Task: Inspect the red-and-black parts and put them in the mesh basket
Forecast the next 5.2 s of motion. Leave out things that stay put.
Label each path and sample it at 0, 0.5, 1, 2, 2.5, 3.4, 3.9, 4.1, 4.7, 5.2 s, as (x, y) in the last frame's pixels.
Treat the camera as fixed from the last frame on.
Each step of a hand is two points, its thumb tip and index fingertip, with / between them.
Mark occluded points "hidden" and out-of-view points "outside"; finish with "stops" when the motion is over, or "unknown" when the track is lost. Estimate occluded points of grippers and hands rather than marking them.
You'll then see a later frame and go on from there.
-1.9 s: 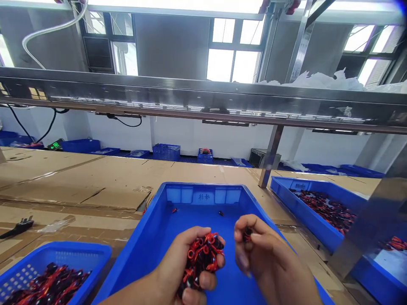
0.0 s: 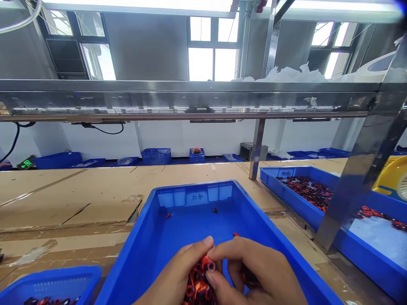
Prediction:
handful of red-and-black parts: (200, 283) (199, 277) (195, 275) (190, 249) (189, 263) (185, 263) (185, 266) (185, 268) (182, 262) (185, 264)
small red-and-black part: hidden hidden (211, 244) (320, 233) hidden hidden hidden hidden hidden hidden
left hand: (215, 236)/(215, 272) (210, 227)/(213, 260) (206, 222)/(209, 255) (199, 221)/(195, 240) (205, 229)/(201, 245) (195, 220)/(202, 238) (192, 223)/(199, 240) (191, 222)/(198, 238) (188, 217)/(199, 240) (193, 218)/(202, 237)
right hand: (215, 270)/(209, 260) (218, 261)/(214, 255) (214, 253)/(204, 238) (325, 236)/(340, 246) (293, 224)/(295, 230) (206, 274)/(202, 256) (209, 275)/(200, 261) outside/(182, 288) (211, 272)/(199, 257) (218, 232)/(215, 259)

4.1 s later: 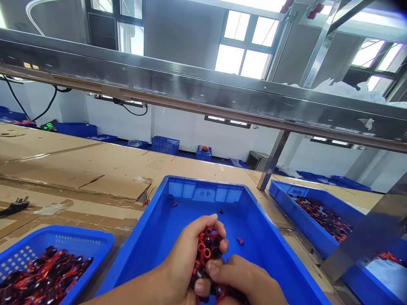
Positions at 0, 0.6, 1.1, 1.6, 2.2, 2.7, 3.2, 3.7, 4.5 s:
handful of red-and-black parts: (207, 257) (207, 250) (208, 253) (216, 258) (217, 253) (219, 261) (225, 276) (226, 274) (228, 276)
left hand: (215, 215)/(221, 232) (214, 209)/(225, 234) (219, 211)/(225, 232) (223, 220)/(228, 244) (230, 213)/(231, 245) (227, 218)/(230, 246) (234, 226)/(241, 278) (238, 227)/(243, 281) (247, 237)/(240, 276)
right hand: outside/(209, 275) (246, 267)/(225, 250) (244, 231)/(237, 256) (228, 258)/(232, 266) (269, 235)/(267, 248) (220, 272)/(218, 247) (245, 234)/(240, 251) (245, 226)/(257, 262) (246, 241)/(236, 240)

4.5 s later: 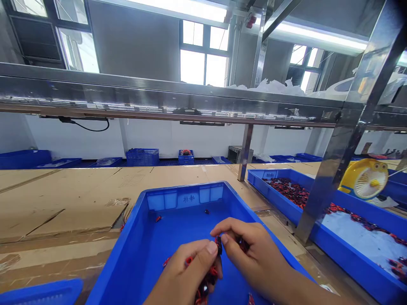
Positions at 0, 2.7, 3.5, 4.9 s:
handful of red-and-black parts: (205, 281) (193, 259) (190, 263) (191, 266)
left hand: (217, 236)/(218, 275) (198, 229)/(205, 245) (199, 223)/(214, 240) (205, 223)/(212, 250)
right hand: (221, 239)/(212, 241) (194, 280)/(191, 234) (220, 234)/(219, 244) (212, 245)/(208, 233)

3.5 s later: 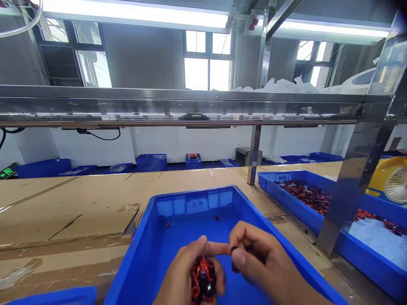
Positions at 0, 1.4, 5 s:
handful of red-and-black parts: (202, 278) (203, 281) (187, 275)
left hand: (210, 233)/(226, 252) (216, 233)/(225, 263) (181, 222)/(199, 257)
right hand: (233, 247)/(233, 257) (224, 258)/(220, 244) unknown

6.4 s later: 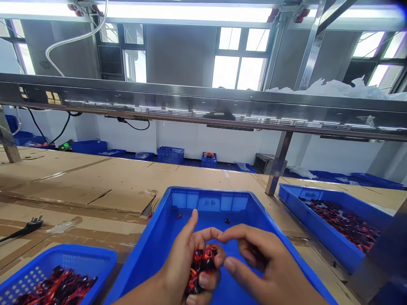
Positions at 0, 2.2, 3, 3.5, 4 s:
handful of red-and-black parts: (201, 268) (199, 268) (194, 272) (200, 266) (197, 264)
left hand: (198, 210)/(223, 241) (196, 213)/(212, 241) (185, 220)/(209, 270) (194, 216)/(213, 256) (170, 225)/(217, 249)
right hand: (229, 254)/(222, 244) outside/(212, 304) unknown

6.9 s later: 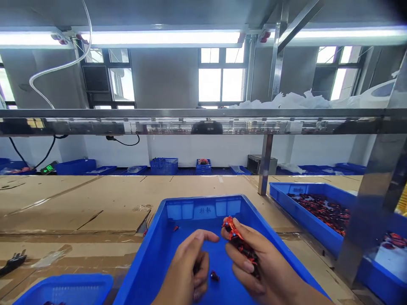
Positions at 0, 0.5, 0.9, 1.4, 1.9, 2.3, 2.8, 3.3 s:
handful of red-and-black parts: (240, 244) (232, 263) (236, 267) (238, 265) (239, 265) (239, 266) (240, 269) (191, 277)
left hand: (202, 225)/(216, 237) (224, 256)/(222, 237) (224, 256)/(223, 243) (221, 260)/(232, 245) (217, 258)/(223, 241) (226, 267)/(228, 245) (178, 220)/(208, 224) (190, 230)/(209, 237)
right hand: (230, 219)/(228, 237) (220, 233)/(219, 257) (222, 233)/(223, 261) (224, 232)/(227, 262) (225, 238)/(230, 263) (224, 231)/(223, 255) (222, 230)/(221, 260) (207, 282)/(197, 276)

